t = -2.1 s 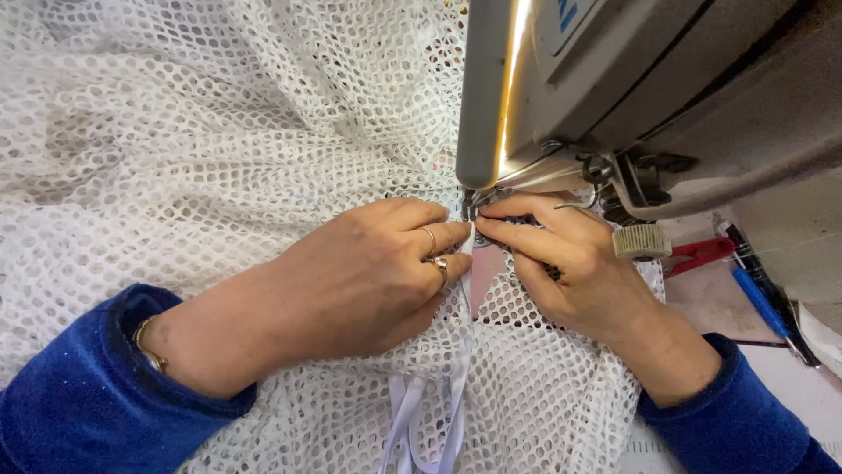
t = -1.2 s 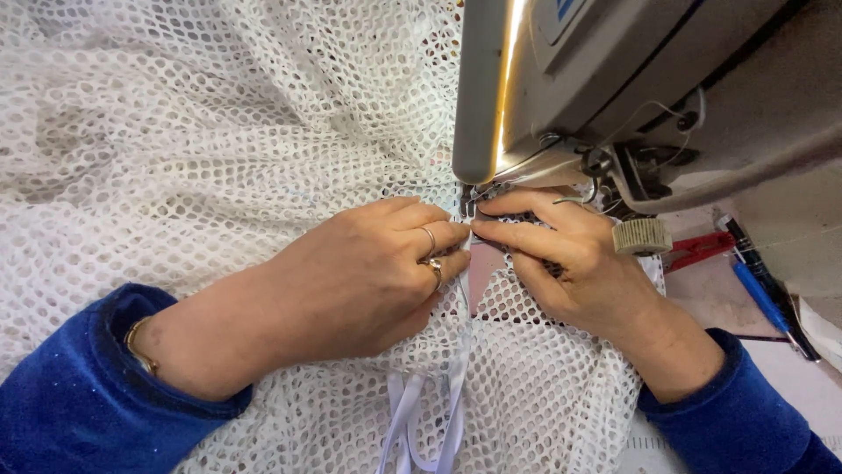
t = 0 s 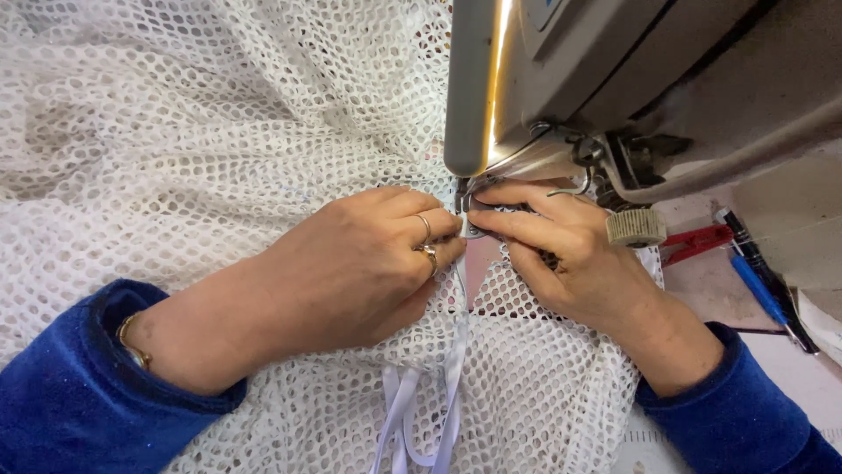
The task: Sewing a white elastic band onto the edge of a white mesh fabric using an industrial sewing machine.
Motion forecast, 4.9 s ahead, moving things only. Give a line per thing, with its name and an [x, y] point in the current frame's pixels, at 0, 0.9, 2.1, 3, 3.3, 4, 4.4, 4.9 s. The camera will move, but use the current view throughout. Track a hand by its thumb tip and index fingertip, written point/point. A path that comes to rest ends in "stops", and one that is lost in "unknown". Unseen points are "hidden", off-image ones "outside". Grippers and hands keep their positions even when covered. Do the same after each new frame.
white mesh fabric: [280, 190] [277, 189] [281, 184] [278, 184] [280, 184] [274, 182] [263, 174] [264, 198]
left hand: [449, 265]/[445, 254] [454, 258]/[443, 247] [462, 256]/[441, 246] [456, 257]/[455, 244] [454, 254]/[460, 235] [445, 250]/[464, 226] [435, 294]/[427, 270] [385, 326]/[355, 348]
right hand: [512, 230]/[474, 212] [508, 237]/[475, 227] [504, 229]/[476, 220] [509, 231]/[475, 217] [506, 230]/[477, 216] [510, 228]/[478, 213] [520, 253]/[486, 238] [481, 331]/[451, 322]

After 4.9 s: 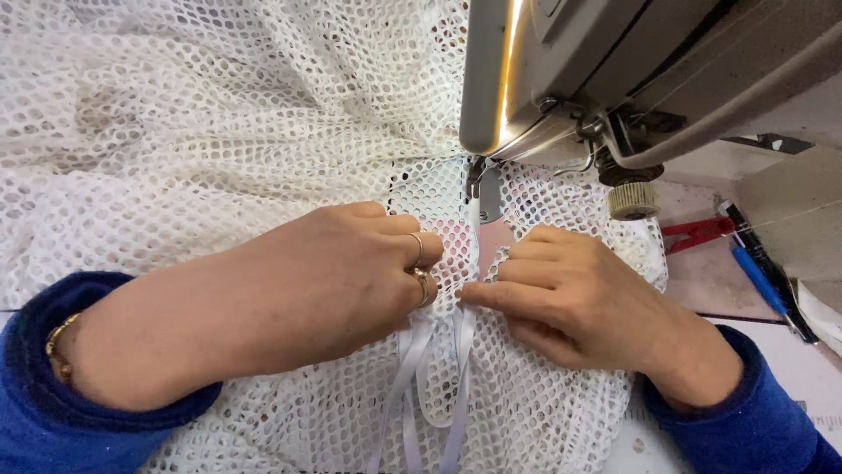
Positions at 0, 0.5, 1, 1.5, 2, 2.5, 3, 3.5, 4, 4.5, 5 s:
white elastic band: [464, 336] [465, 331] [466, 329] [466, 332] [468, 333] [467, 339] [465, 360] stops
left hand: [400, 301]/[372, 320] [442, 297]/[416, 295] [419, 250]/[420, 268] [417, 348]/[407, 267] [437, 359]/[354, 294] [425, 334]/[404, 335] [437, 341]/[470, 269] [437, 329]/[463, 260] [452, 294]/[464, 282] [447, 291]/[434, 301] [435, 291]/[437, 292]
right hand: [491, 304]/[462, 296] [499, 293]/[481, 285] [490, 285]/[468, 269] [497, 305]/[476, 292] [497, 302]/[473, 290] [496, 305]/[481, 295] [497, 302]/[484, 294] [495, 300]/[482, 292] [494, 297]/[479, 290] [496, 300]/[482, 296] [508, 271]/[489, 261]

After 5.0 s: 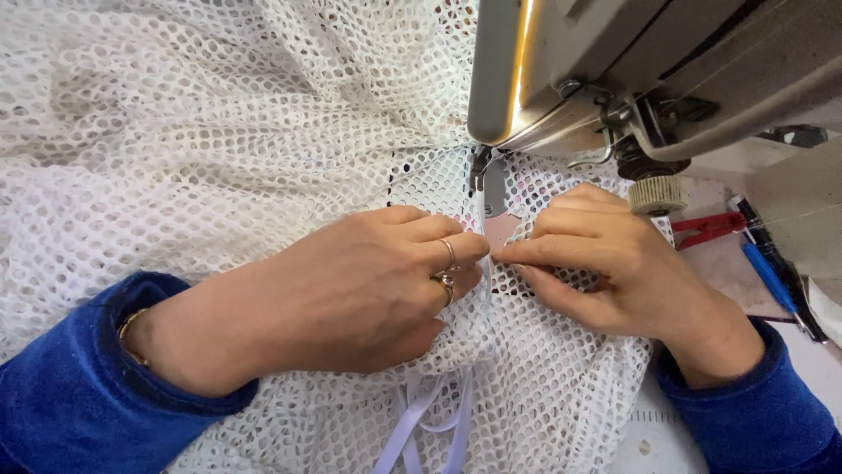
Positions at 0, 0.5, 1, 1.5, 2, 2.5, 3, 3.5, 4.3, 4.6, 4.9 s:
white mesh fabric: [295, 171] [296, 169] [295, 165] [277, 146] [278, 148] [284, 153] [289, 154] [291, 154] [288, 152] [265, 164] [238, 233]
white elastic band: [470, 366] [470, 366] [472, 367] [488, 320] [485, 316] [479, 320] [479, 319] [478, 321] [472, 333] [463, 355] [456, 402]
left hand: [440, 291]/[441, 291] [448, 292]/[445, 287] [441, 328]/[445, 282] [450, 335]/[478, 261] [435, 318]/[481, 255] [432, 303]/[482, 243] [435, 294]/[483, 237] [430, 287]/[465, 249] [432, 262]/[477, 213] [437, 263]/[476, 205] [415, 418]/[405, 345]
right hand: [516, 269]/[497, 259] [516, 269]/[493, 254] [512, 273]/[487, 259] [514, 264]/[493, 255] [524, 238]/[487, 207] [517, 233]/[485, 199] [515, 234]/[486, 199] [515, 240]/[482, 215] [516, 242]/[487, 208] [519, 304]/[493, 276] [555, 381]/[546, 351]

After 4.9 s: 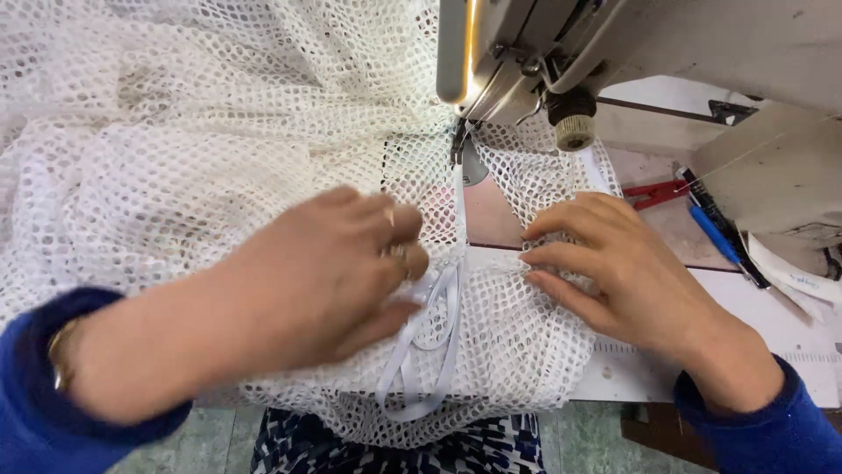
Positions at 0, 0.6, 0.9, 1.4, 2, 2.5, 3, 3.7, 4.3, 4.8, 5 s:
white mesh fabric: [289, 165] [297, 188] [301, 186] [312, 153] [320, 152] [320, 152] [321, 153] [322, 153] [322, 155] [325, 152] [326, 149]
white elastic band: [451, 309] [544, 336] [510, 339] [472, 297] stops
left hand: [418, 318]/[410, 269] [532, 347]/[510, 336] [503, 337]/[496, 318] [452, 224]/[435, 213] [450, 237]/[413, 213] [440, 260]/[428, 215] [438, 265]/[437, 217] [442, 269]/[442, 223] [442, 268]/[424, 227] [433, 226]/[389, 253] [455, 221]/[431, 236]
right hand: [527, 281]/[521, 263] [531, 302]/[522, 308] [515, 241]/[494, 228] [497, 226]/[482, 224] [508, 233]/[475, 226] [505, 232]/[473, 227] [510, 231]/[480, 232] [497, 246]/[467, 243] [491, 219]/[465, 212] [497, 224]/[464, 217] [498, 221]/[471, 218]

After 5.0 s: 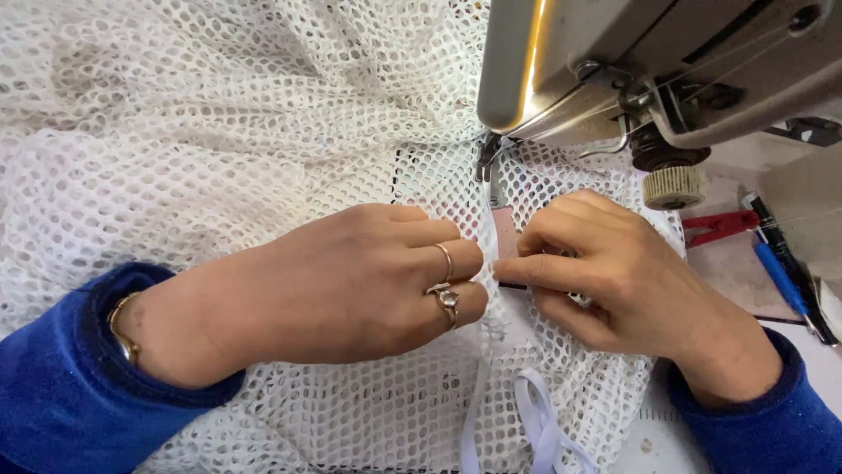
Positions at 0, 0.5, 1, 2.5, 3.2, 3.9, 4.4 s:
white mesh fabric: [297, 174] [298, 172] [299, 173] [291, 150] [294, 143] [301, 140] [302, 132]
white elastic band: [487, 348] [487, 350] [487, 352] [493, 334] [492, 325] stops
left hand: [475, 287]/[441, 304] [459, 299]/[447, 271] [463, 301]/[463, 263] [463, 320]/[474, 241] [465, 288]/[480, 227] [465, 264]/[485, 202] [459, 245]/[486, 192]
right hand: [529, 274]/[494, 269] [532, 274]/[491, 268] [533, 274]/[491, 268] [541, 230]/[503, 217] [525, 215]/[488, 189] stops

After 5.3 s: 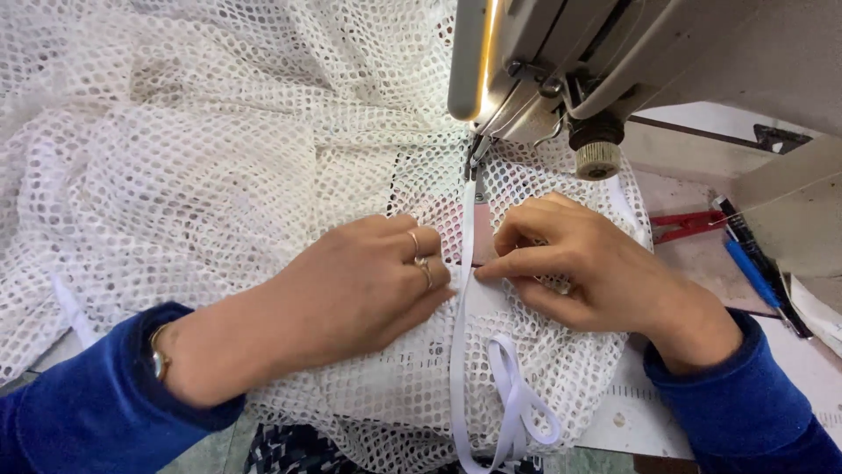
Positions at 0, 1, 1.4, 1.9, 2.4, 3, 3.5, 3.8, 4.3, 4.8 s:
white mesh fabric: [292, 182] [294, 173] [290, 168] [294, 169] [301, 169] [307, 169] [312, 167] [310, 166] [309, 164] [313, 159]
white elastic band: [458, 349] [455, 337] [453, 331] [452, 331] [453, 331] [450, 327] [452, 324] [453, 322] [454, 319] [478, 313]
left hand: [455, 297]/[427, 291] [432, 250]/[448, 236] [428, 244]/[446, 229] [445, 234]/[431, 225] [443, 252]/[458, 238] [438, 258]/[457, 231] [429, 307]/[470, 254] [430, 297]/[439, 253] [429, 300]/[467, 246] [465, 254]/[436, 251]
right hand: [517, 279]/[480, 279] [510, 287]/[478, 281] [516, 279]/[479, 274] [519, 286]/[480, 274] [518, 287]/[482, 276] [520, 274]/[481, 276] [513, 270]/[481, 273] [477, 256]/[459, 239] [506, 255]/[465, 238] [508, 250]/[492, 254]

